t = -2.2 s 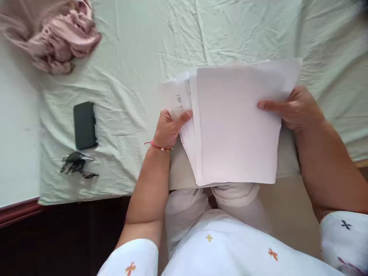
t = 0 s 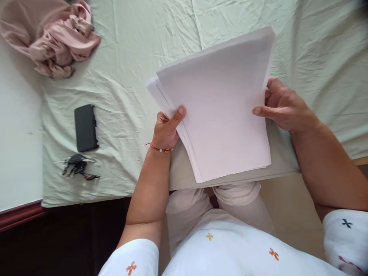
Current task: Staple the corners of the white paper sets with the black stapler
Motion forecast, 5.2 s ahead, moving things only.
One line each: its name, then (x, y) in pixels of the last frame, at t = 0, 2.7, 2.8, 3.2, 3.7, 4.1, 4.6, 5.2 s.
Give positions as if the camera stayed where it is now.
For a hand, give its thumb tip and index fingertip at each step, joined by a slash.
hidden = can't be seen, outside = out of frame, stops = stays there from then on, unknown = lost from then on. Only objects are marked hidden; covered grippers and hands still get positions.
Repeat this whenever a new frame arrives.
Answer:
stack of white paper sheets: (220, 111) (232, 88) (231, 82) (232, 101) (229, 78) (227, 81) (231, 91) (223, 86)
left hand: (184, 108)/(182, 105) (182, 130)/(172, 118) unknown
right hand: (254, 110)/(248, 85) (266, 119)/(270, 94) (263, 120)/(270, 99) (261, 119)/(264, 104) (256, 118)/(255, 99) (253, 118)/(255, 109) stops

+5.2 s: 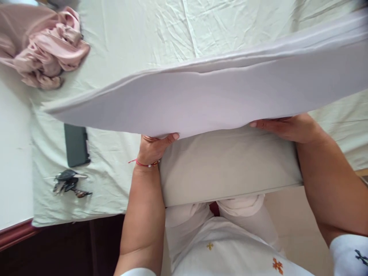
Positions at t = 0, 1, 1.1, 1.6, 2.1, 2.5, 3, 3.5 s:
stack of white paper sheets: (219, 96) (222, 91) (221, 91) (228, 143) (236, 173) (238, 173) (244, 160) (263, 161)
left hand: (180, 135)/(169, 124) (182, 134)/(172, 120) (181, 131)/(171, 118) (185, 158)/(189, 147) (198, 169)/(195, 170) (199, 168)/(196, 168) (192, 142)/(187, 138) (181, 126)/(180, 123)
right hand: (252, 128)/(252, 117) (250, 126)/(250, 114) (250, 126)/(249, 112) (356, 65)/(264, 95) (254, 151)/(237, 142) (240, 141)/(240, 139) (249, 126)/(244, 126) (257, 118)/(258, 120)

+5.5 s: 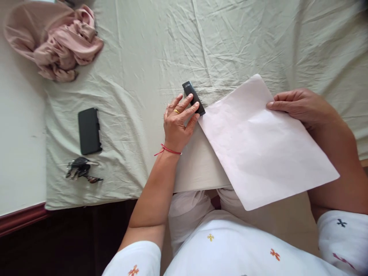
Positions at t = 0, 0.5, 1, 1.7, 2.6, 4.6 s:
stack of white paper sheets: (262, 144) (263, 150) (258, 161) (254, 163) (227, 126) (227, 106)
left hand: (198, 116)/(199, 105) (197, 118)/(197, 101) (193, 118)/(197, 131) (217, 142)/(200, 150) (191, 118)/(179, 132) (178, 126)/(170, 123)
right hand: (265, 109)/(265, 111) (263, 112)/(259, 113) (256, 128)/(253, 131) (255, 136)/(253, 136) (266, 121)/(256, 114) (269, 96)/(265, 97)

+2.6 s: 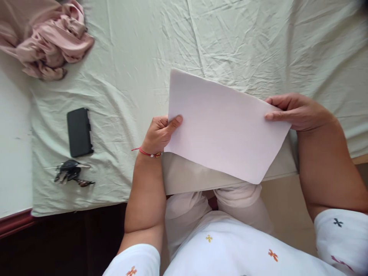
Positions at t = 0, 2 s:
stack of white paper sheets: (223, 126) (223, 106)
left hand: (186, 118)/(175, 133) (173, 126)/(166, 124)
right hand: (262, 121)/(252, 114) (264, 96)/(261, 98)

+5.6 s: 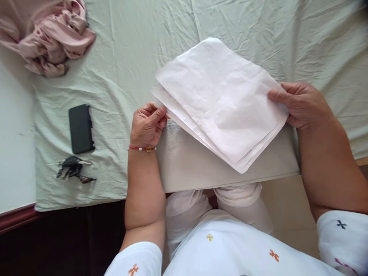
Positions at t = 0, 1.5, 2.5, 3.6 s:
stack of white paper sheets: (221, 103) (214, 116) (212, 118) (181, 73)
left hand: (167, 105)/(160, 113) (150, 92)/(156, 108) (181, 111)/(179, 110) (142, 98)/(153, 92)
right hand: (266, 97)/(258, 95) (257, 113)/(263, 116) (255, 115)/(261, 117) (264, 110)/(251, 98)

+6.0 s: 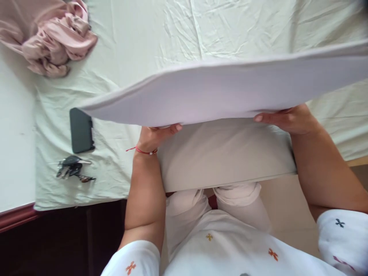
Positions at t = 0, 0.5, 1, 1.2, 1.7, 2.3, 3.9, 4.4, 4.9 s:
stack of white paper sheets: (221, 90) (218, 72) (223, 113) (222, 86) (217, 78) (230, 150) (249, 155) (259, 161) (268, 167)
right hand: (253, 119)/(253, 100) (252, 125)/(248, 103) (256, 124)/(248, 117) (253, 119)/(256, 109) (253, 119)/(252, 98) (326, 76)/(256, 114) (250, 114)/(248, 119) unknown

